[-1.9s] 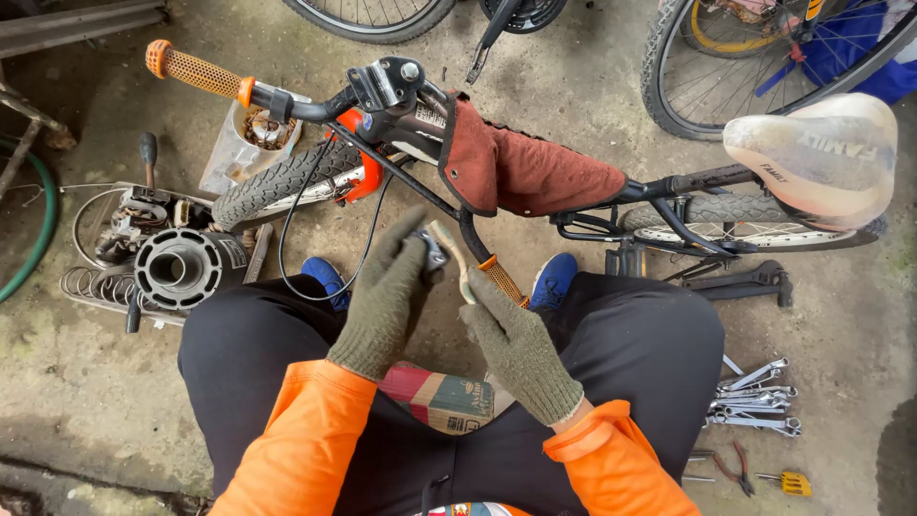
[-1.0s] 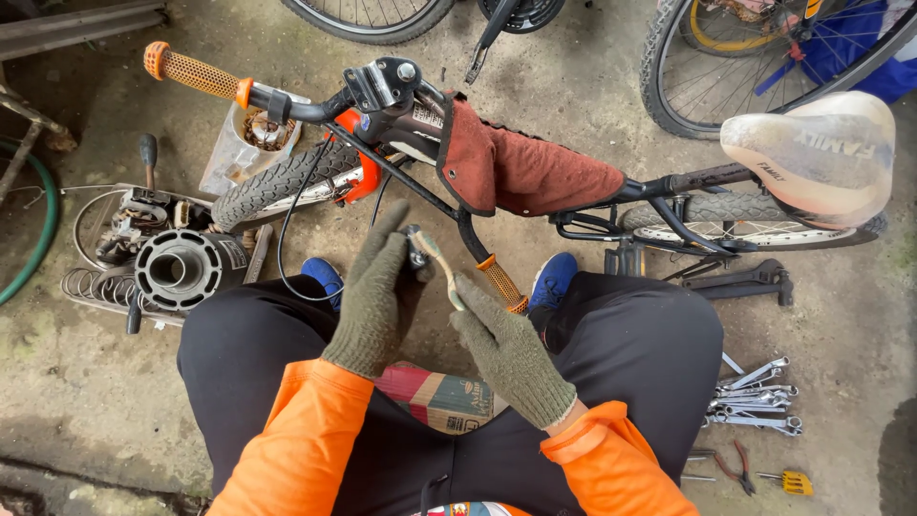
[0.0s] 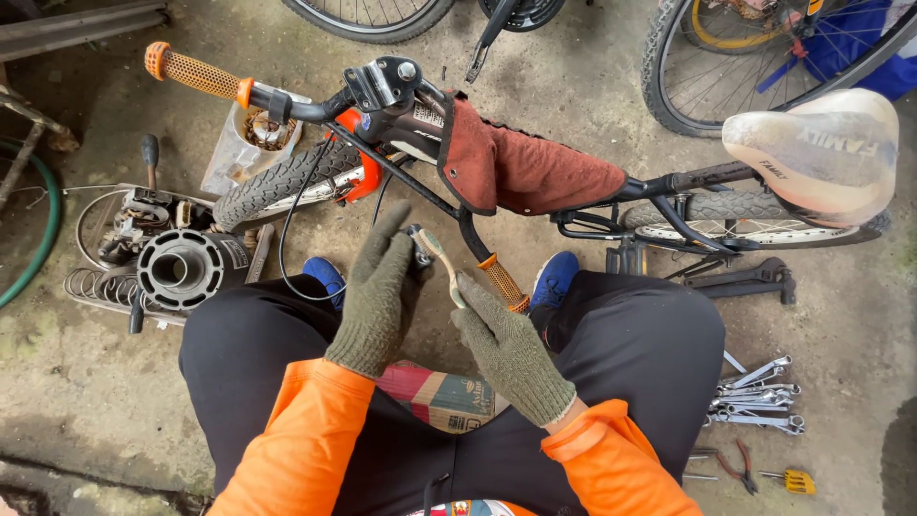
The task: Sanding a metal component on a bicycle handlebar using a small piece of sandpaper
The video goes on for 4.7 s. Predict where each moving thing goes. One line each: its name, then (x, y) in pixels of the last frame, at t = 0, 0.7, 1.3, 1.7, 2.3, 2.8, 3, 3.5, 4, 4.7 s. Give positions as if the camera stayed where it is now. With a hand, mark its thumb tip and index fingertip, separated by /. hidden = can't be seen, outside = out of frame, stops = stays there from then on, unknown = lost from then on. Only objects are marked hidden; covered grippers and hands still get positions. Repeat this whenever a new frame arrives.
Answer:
old toothbrush: (447, 264) (451, 262) (446, 266) (444, 267) (446, 265) (438, 276) (438, 275) (443, 272) (440, 273) (429, 285)
black metal stem clamp plate: (420, 249) (425, 249) (410, 243) (406, 241) (430, 260) (410, 265) (415, 266) (421, 266) (414, 269) (398, 266)
left hand: (404, 238)/(400, 206) (409, 240)/(407, 209) (392, 235)/(391, 204) (387, 234)/(389, 204) (408, 242)/(417, 212) (396, 236)/(406, 228) (400, 237)/(407, 230) (410, 230)/(414, 231) (405, 231)/(411, 232) (390, 239)/(393, 228)
right hand: (460, 325)/(457, 284) (462, 323)/(454, 287) (462, 326)/(453, 286) (461, 329)/(451, 287) (459, 324)/(451, 286) (452, 331)/(445, 294) (458, 330)/(450, 290) (459, 329)/(452, 289) (456, 327)/(453, 287) (449, 336)/(441, 295)

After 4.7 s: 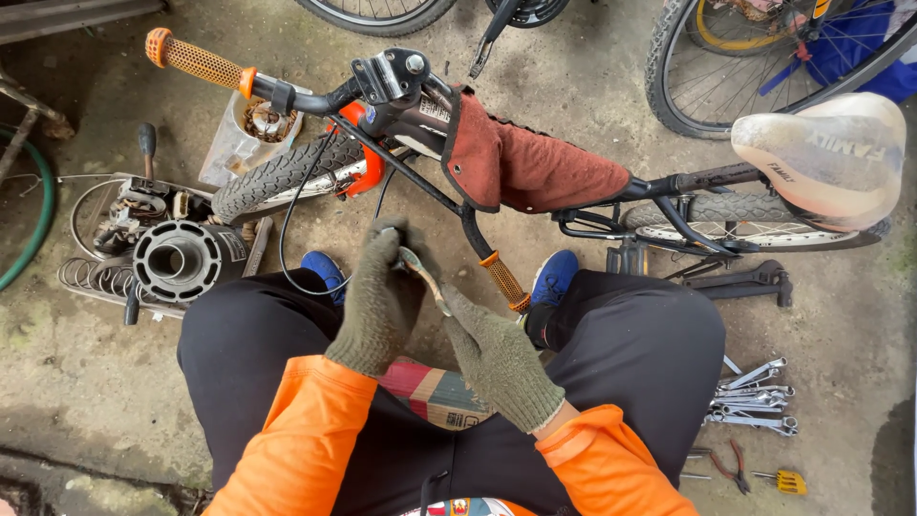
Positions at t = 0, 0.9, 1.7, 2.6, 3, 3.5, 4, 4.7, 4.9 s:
old toothbrush: (431, 281) (439, 283) (429, 286) (430, 282) (447, 269) (458, 261) (456, 258) (454, 257) (466, 253)
black metal stem clamp plate: (400, 261) (379, 256) (394, 264) (378, 259) (420, 257) (413, 243) (424, 243) (423, 244) (449, 259)
left hand: (393, 233)/(396, 222) (350, 230)/(384, 225) (373, 234)/(398, 232) (362, 220)/(402, 218) (402, 233)/(430, 214) (391, 231)/(413, 206) (395, 234)/(415, 203) (395, 235)/(416, 204) (437, 249)/(447, 223)
right hand: (450, 333)/(443, 292) (455, 327)/(451, 288) (454, 330)/(442, 294) (455, 325)/(447, 288) (468, 314)/(462, 276) (476, 309)/(473, 277) (470, 311)/(469, 276) (467, 314)/(464, 278) (474, 310)/(473, 271)

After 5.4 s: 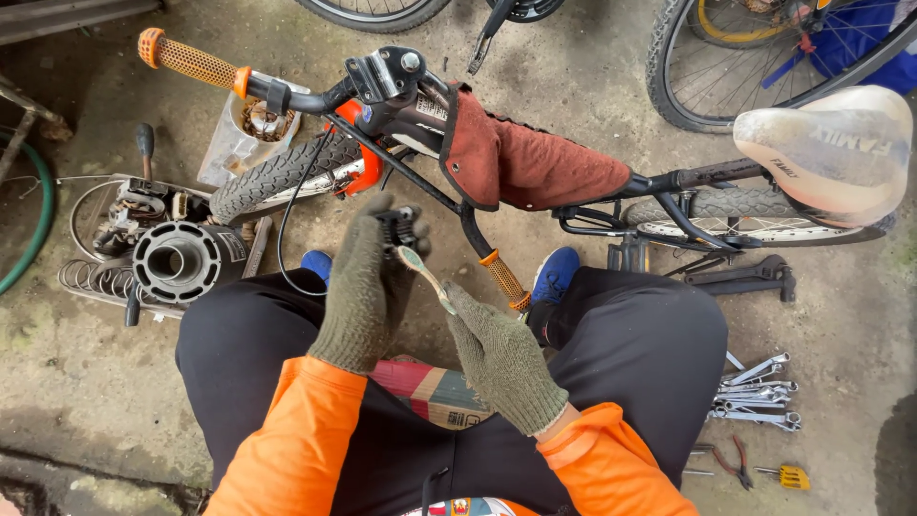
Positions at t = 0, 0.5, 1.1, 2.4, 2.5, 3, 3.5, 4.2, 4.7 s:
old toothbrush: (433, 280) (431, 282) (439, 274) (449, 261) (447, 260) (451, 258) (450, 261) (441, 270) (444, 267)
black metal stem clamp plate: (398, 229) (419, 242) (417, 237) (399, 241) (403, 248) (414, 254) (395, 238) (435, 251) (422, 258)
left hand: (370, 217)/(384, 197) (387, 229)/(399, 212) (387, 231)/(402, 213) (407, 239)/(404, 217) (423, 241)/(419, 222) (433, 244)/(435, 227) (381, 229)/(383, 211) (426, 246)/(426, 222) (420, 229)/(411, 228)
right hand: (452, 328)/(445, 288) (452, 324)/(447, 291) (458, 321)/(455, 284) (438, 297)/(456, 303) (432, 289)/(455, 296) (469, 306)/(468, 271) (460, 311)/(461, 273) (457, 319)/(450, 286) (458, 318)/(453, 281)

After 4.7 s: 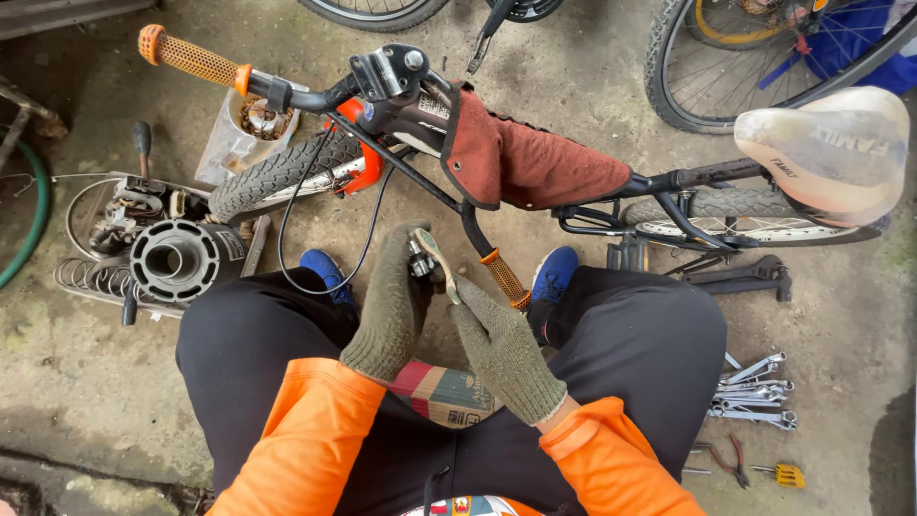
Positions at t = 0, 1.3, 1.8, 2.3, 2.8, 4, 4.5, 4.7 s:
old toothbrush: (444, 265) (427, 278) (426, 280) (424, 281) (427, 279) (447, 267) (447, 269) (427, 279)
black metal stem clamp plate: (421, 257) (394, 257) (386, 250) (386, 254) (397, 254) (433, 268) (439, 274) (384, 249)
left hand: (420, 227)/(411, 227) (373, 219)/(401, 207) (370, 217)/(401, 207) (382, 215)/(401, 209) (370, 218)/(378, 198) (408, 228)/(449, 213) (425, 239)/(460, 222) (359, 217)/(392, 202)
right hand: (458, 317)/(453, 280) (452, 345)/(439, 321) (458, 351)/(439, 321) (456, 355)/(438, 327) (458, 350)/(442, 326) (458, 330)/(450, 305) (452, 315)/(441, 291) (446, 336)/(442, 309)

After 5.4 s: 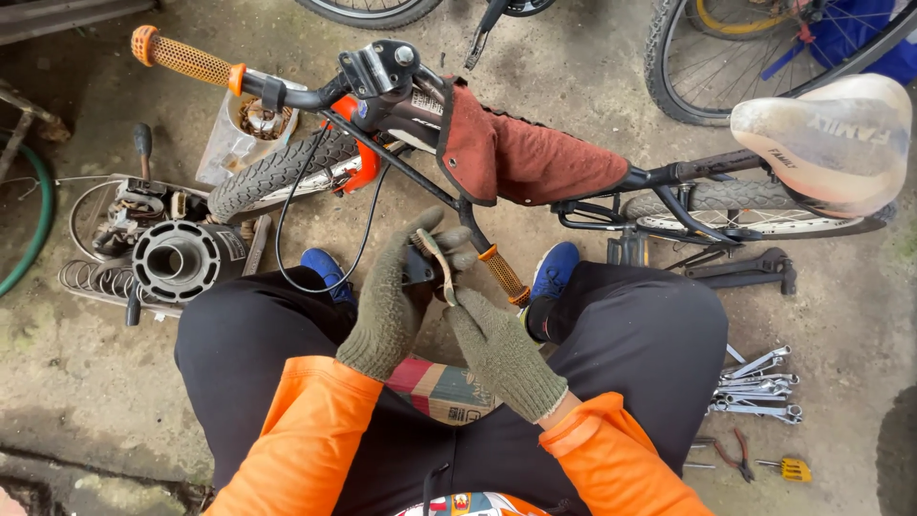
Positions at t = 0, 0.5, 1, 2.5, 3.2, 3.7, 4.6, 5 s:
black metal stem clamp plate: (418, 265) (416, 266) (415, 270) (417, 268) (430, 272) (432, 271) (446, 281) (421, 272)
left hand: (411, 229)/(438, 214) (406, 228)/(435, 212) (407, 229)/(432, 215) (422, 227)/(427, 221) (440, 225)/(445, 231) (440, 225)/(444, 230) (445, 244)/(468, 238) (426, 223)/(435, 238)
right hand: (452, 318)/(446, 294) (454, 330)/(449, 313) (456, 345)/(445, 314) (452, 339)/(445, 315) (460, 343)/(448, 313) (461, 340)/(448, 312) (457, 318)/(453, 282) (457, 344)/(442, 315)

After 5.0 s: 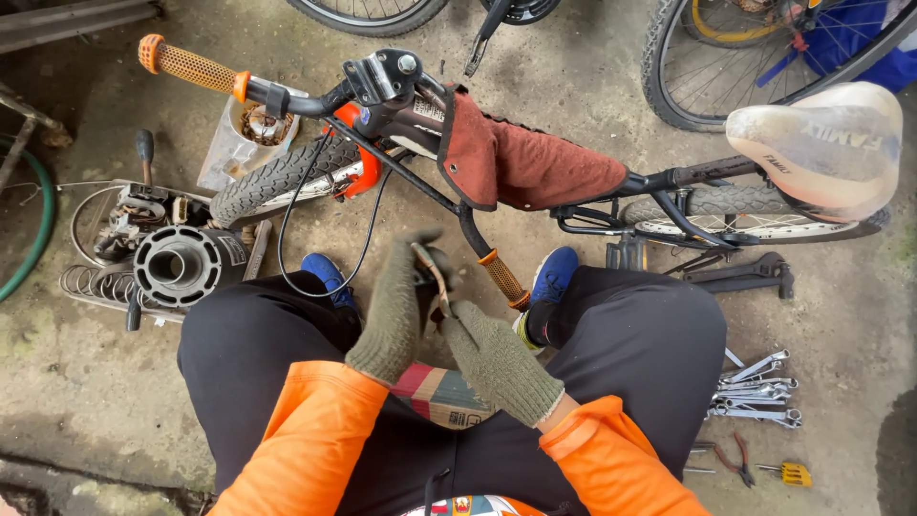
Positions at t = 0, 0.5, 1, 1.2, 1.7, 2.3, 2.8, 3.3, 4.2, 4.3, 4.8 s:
old toothbrush: (437, 275) (450, 270) (453, 268) (437, 277) (436, 280) (429, 283) (435, 280) (446, 269) (469, 253) stops
black metal stem clamp plate: (423, 275) (436, 276) (444, 277) (414, 262) (407, 259) (398, 259) (412, 259) (419, 256) (443, 239) (439, 237) (443, 243)
left hand: (429, 227)/(437, 242) (439, 238)/(469, 257) (427, 247)/(461, 243) (422, 223)/(419, 239) (404, 222)/(413, 222) (393, 224)/(406, 220) (407, 225)/(426, 223) (409, 234)/(405, 206) (451, 250)/(433, 208) (448, 248)/(432, 213) (431, 246)/(437, 213)
right hand: (458, 348)/(443, 318) (461, 336)/(452, 316) (464, 337)/(452, 311) (460, 361)/(445, 324) (461, 353)/(444, 323) (456, 355)/(440, 328) (458, 350)/(445, 321) (462, 337)/(453, 310) (465, 316)/(465, 280) (465, 315)/(462, 283) (470, 319)/(463, 305)

